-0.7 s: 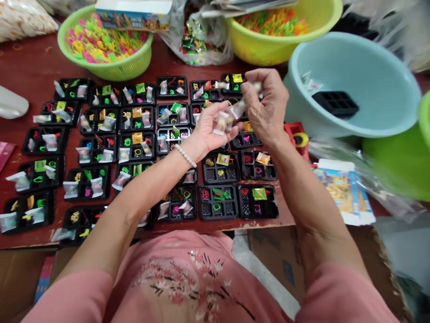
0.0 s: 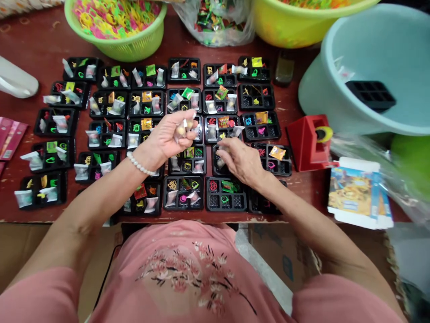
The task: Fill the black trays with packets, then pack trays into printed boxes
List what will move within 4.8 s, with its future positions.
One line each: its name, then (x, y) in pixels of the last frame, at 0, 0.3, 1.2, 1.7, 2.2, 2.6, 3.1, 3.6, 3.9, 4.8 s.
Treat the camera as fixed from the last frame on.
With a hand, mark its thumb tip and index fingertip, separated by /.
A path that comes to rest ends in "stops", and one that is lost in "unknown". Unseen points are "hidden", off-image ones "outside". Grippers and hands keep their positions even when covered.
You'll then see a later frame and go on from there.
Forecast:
bunch of small clear candy packets: (183, 130) (185, 134) (192, 144) (187, 144) (188, 145) (187, 144) (189, 144) (219, 169) (214, 169) (212, 173)
small clear candy packet: (262, 119) (254, 135) (236, 161) (238, 162) (246, 164) (244, 164) stops
small clear candy packet: hidden hidden hidden hidden hidden (236, 178) (229, 189) (220, 201) stops
small clear candy packet: hidden hidden hidden hidden hidden hidden hidden (232, 176) (247, 199) (238, 202)
left hand: (196, 112)/(192, 115) (197, 121)/(195, 120) (206, 140)/(201, 130) (201, 140)/(196, 130) (202, 141)/(198, 131) (199, 140)/(199, 126) (200, 138)/(199, 125) (240, 182)/(232, 170) (234, 177)/(228, 168) (232, 184)/(225, 175)
right hand: (218, 150)/(216, 145) (249, 139)/(247, 132) (245, 163)/(240, 152) (248, 155)/(241, 157) (255, 156)/(246, 158) (242, 178)/(226, 173) (214, 204)/(199, 204) (234, 172)/(234, 166) (247, 192)/(248, 193) (243, 195)/(241, 198)

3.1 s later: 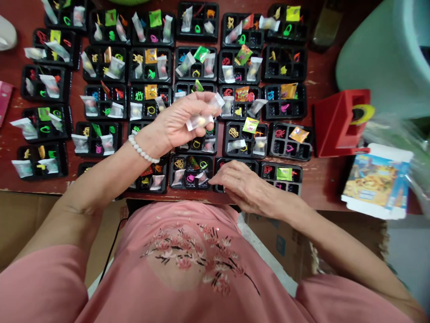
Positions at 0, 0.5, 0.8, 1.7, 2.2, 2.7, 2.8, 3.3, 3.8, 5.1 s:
bunch of small clear candy packets: (202, 118) (237, 148) (231, 147) (229, 152) (225, 151) (223, 151) (220, 150) (211, 150) (217, 142) (253, 155)
small clear candy packet: (248, 170) (238, 183) (238, 183) (238, 183) (238, 183) (238, 183) (233, 182) (228, 183) (224, 184) (226, 187)
small clear candy packet: hidden (251, 156) (261, 182) (250, 185) (245, 182) (246, 187) hidden hidden hidden (253, 183)
left hand: (218, 109)/(216, 94) (261, 163)/(253, 150) (255, 157)/(248, 147) (252, 165)/(244, 155) (239, 164)/(239, 159) (246, 157)/(242, 152) (247, 152)/(238, 145) (236, 146)/(230, 138) (230, 149)/(232, 126) (293, 146)/(278, 150)
right hand: (226, 185)/(210, 185) (258, 151)/(255, 145) (265, 175)/(265, 176) (258, 178)/(256, 181) (253, 175)/(251, 176) (242, 177)/(241, 174) (236, 180)/(234, 176) (232, 179)/(234, 181) (222, 178)/(223, 178) (304, 157)/(302, 155)

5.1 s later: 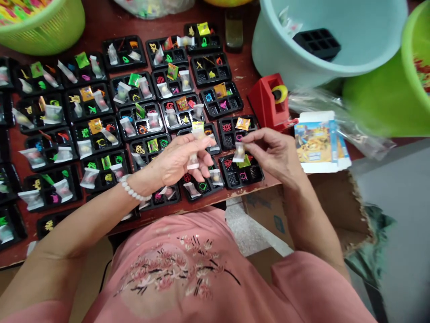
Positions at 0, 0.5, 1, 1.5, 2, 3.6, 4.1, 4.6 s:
bunch of small clear candy packets: (195, 155) (218, 151) (218, 154) (224, 156) hidden hidden hidden hidden
small clear candy packet: (239, 152) (240, 175) stops
left hand: (218, 139)/(216, 144) (233, 159)/(231, 163) (233, 162)/(235, 148) (246, 141)/(238, 135) (242, 114)/(238, 115) (199, 25)/(200, 19) (201, 35)/(205, 41) (193, 37)/(207, 35)
right hand: (243, 143)/(241, 141) (238, 165)/(235, 155) (267, 159)/(269, 162) (237, 158)/(234, 150) (226, 134)/(227, 128) unknown

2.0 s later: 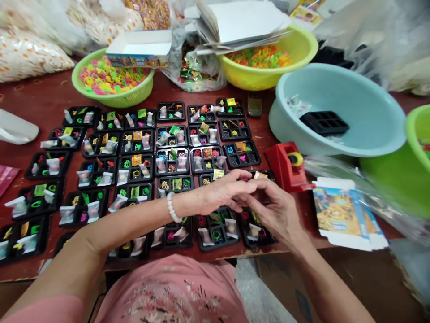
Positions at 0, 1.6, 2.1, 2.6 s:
left hand: (262, 184)/(256, 178) (227, 103)/(228, 99) (228, 108)/(230, 111) (222, 109)/(232, 108)

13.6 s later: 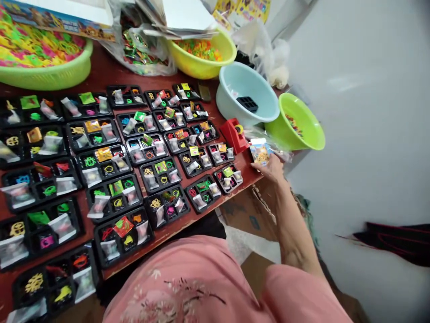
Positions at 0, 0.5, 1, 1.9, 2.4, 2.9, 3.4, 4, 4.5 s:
blue and yellow printed box: (261, 153) (297, 142) (186, 239) (181, 246) (168, 270) (125, 311) (128, 316) outside outside
right hand: (252, 161)/(264, 156) (290, 153)/(284, 150) (194, 237)/(195, 207) (186, 231)/(185, 224) (177, 281)/(174, 274) (120, 303)/(115, 270) (134, 285)/(118, 265) (129, 295)/(132, 279) (137, 305)/(140, 289)

